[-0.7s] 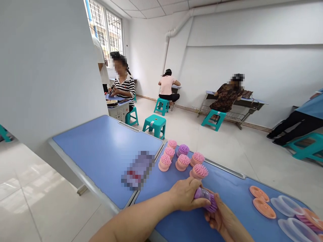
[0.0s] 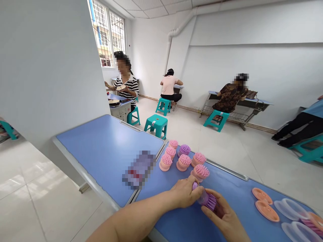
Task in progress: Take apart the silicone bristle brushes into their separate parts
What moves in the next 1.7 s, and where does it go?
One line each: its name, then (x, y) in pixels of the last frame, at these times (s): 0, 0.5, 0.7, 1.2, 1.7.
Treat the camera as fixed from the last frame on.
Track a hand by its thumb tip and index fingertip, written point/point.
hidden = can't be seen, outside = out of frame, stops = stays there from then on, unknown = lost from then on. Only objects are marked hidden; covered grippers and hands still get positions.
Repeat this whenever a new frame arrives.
left hand: (203, 188)/(199, 186) (205, 190)/(200, 185) (206, 191)/(202, 187) (203, 187)/(200, 184) (204, 178)/(199, 188)

